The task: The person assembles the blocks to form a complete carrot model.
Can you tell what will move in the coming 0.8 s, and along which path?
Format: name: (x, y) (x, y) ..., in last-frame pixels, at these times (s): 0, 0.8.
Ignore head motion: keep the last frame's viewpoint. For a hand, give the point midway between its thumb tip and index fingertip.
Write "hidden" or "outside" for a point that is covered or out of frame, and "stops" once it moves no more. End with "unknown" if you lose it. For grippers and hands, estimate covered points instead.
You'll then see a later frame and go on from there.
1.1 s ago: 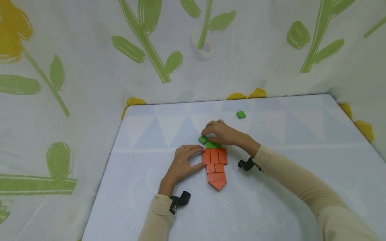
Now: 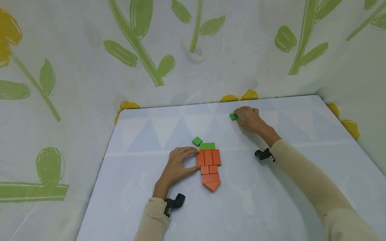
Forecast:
small green square block: (233, 116) (219, 137)
right hand: (235, 117) (220, 138)

